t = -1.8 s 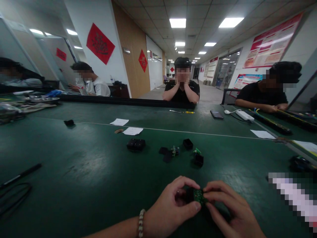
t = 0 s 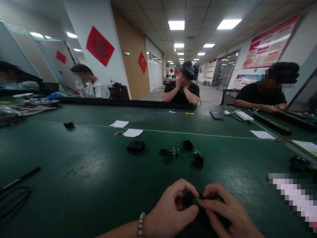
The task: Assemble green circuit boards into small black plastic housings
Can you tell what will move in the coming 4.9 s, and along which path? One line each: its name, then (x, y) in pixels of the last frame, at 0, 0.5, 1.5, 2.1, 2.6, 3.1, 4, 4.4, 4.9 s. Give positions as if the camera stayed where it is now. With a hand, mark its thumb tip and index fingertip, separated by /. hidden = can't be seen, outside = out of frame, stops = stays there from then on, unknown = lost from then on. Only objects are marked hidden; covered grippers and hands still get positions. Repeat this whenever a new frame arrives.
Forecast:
green circuit board: (196, 201) (196, 202) (196, 204) (200, 202) (199, 204) (200, 208) (200, 205) stops
left hand: (202, 212)/(199, 200) (199, 213)/(198, 203) (197, 216)/(198, 203) (198, 209)/(195, 205) (199, 210)/(196, 207) (198, 212)/(195, 208) (201, 211)/(195, 208) (198, 212)/(195, 207) (199, 211)/(195, 205)
right hand: (213, 208)/(196, 206) (212, 211)/(197, 209) (209, 213)/(194, 208) (209, 214)/(195, 211) (210, 216)/(195, 211) (211, 215)/(195, 210) (212, 210)/(205, 205) (211, 209)/(204, 206) (210, 209)/(204, 205)

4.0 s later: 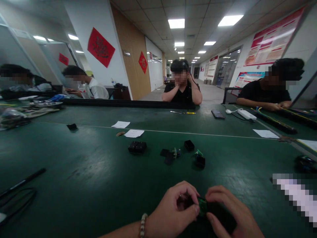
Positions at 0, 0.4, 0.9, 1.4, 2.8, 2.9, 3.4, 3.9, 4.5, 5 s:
left hand: (203, 213)/(197, 209) (199, 213)/(196, 208) (200, 212)/(196, 207) (202, 213)/(198, 208) (203, 213)/(200, 207) (203, 214)/(200, 207) (205, 214)/(200, 198) (205, 220)/(200, 197) stops

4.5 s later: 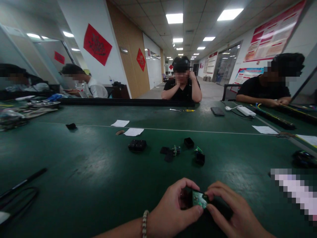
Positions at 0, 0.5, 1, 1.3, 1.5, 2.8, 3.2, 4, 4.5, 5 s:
green circuit board: (200, 200) (200, 199) (201, 201) (202, 201) (202, 203) (201, 207) (200, 206) (200, 204) stops
left hand: (204, 214)/(199, 193) (204, 212)/(199, 194) (205, 205)/(197, 200) (203, 207)/(196, 202) (201, 208)/(197, 204) (200, 214)/(197, 211) (200, 213)/(196, 211) (201, 210)/(196, 206) (202, 207)/(197, 200) (203, 207)/(198, 199)
right hand: (212, 202)/(207, 201) (212, 204)/(205, 201) (213, 204)/(205, 200) (213, 205)/(206, 201) (213, 206)/(206, 201) (210, 211)/(203, 204) (209, 211)/(203, 209) (210, 207)/(207, 209) (209, 205)/(207, 208) (210, 205)/(209, 208)

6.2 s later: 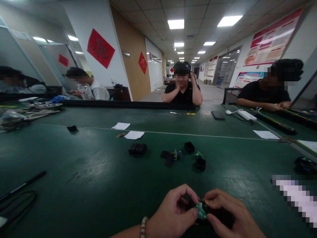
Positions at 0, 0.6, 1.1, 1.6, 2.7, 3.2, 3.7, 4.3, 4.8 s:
small black plastic housing: (195, 207) (195, 209) (198, 210) (199, 209) (203, 231) (203, 231) (203, 235) (204, 237) (204, 232)
green circuit board: (201, 211) (202, 213) (200, 209) (201, 208) (206, 229) (207, 231) (207, 234) (208, 236) (207, 231)
flat black plastic cover: (169, 163) (169, 163) (169, 163) (169, 163) hidden hidden hidden (198, 175) (215, 207)
left hand: (207, 216)/(198, 207) (207, 217)/(198, 207) (204, 230)/(199, 205) (203, 227)/(201, 205) outside/(205, 227) outside/(205, 229) outside/(206, 236) outside/(207, 236) outside/(206, 225)
right hand: (210, 214)/(208, 216) (210, 215)/(208, 216) (211, 215)/(205, 209) (215, 217)/(206, 203) (165, 175)/(160, 168) (165, 185)/(160, 178) (172, 176)/(161, 167) (191, 175)/(189, 171) (213, 191)/(214, 198)

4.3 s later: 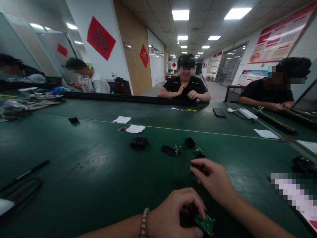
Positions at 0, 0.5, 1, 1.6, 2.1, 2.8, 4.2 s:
small black plastic housing: (201, 225) (202, 220) (201, 214) (201, 210) (200, 211) (200, 208) (197, 207)
green circuit board: (205, 223) (205, 219) (203, 212) (203, 208) (202, 209) (201, 206) (199, 206)
flat black plastic cover: (197, 168) (212, 198) (210, 189) (214, 196) (218, 197) (215, 191) (208, 198)
left hand: outside/(204, 224) (205, 234)/(203, 214) (203, 229)/(201, 208) (202, 224)/(200, 208) (200, 223)/(200, 209) (198, 221)/(200, 206) (197, 219)/(199, 204)
right hand: (190, 168)/(188, 165) (211, 184)/(212, 190) (210, 190)/(209, 181) (209, 196)/(214, 199) (210, 198)/(224, 206) (212, 198)/(213, 188) (209, 207)/(207, 198)

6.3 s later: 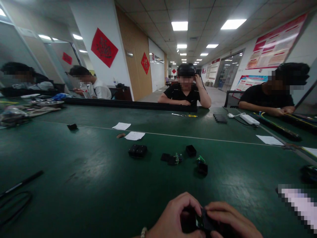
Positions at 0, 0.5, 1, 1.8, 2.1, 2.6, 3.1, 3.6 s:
small black plastic housing: (200, 224) (198, 223) (200, 223) (202, 219) (201, 218) (204, 219) (204, 215) (202, 217)
green circuit board: (199, 223) hidden hidden hidden hidden (205, 218) (206, 214) (203, 216)
flat black plastic cover: hidden hidden hidden (208, 218) (207, 217) (221, 214) (221, 211) (215, 199)
left hand: outside/(201, 220) outside/(198, 214) outside/(201, 214) outside/(203, 208) outside/(204, 209) outside/(204, 208) outside/(204, 208) (208, 236)/(204, 207)

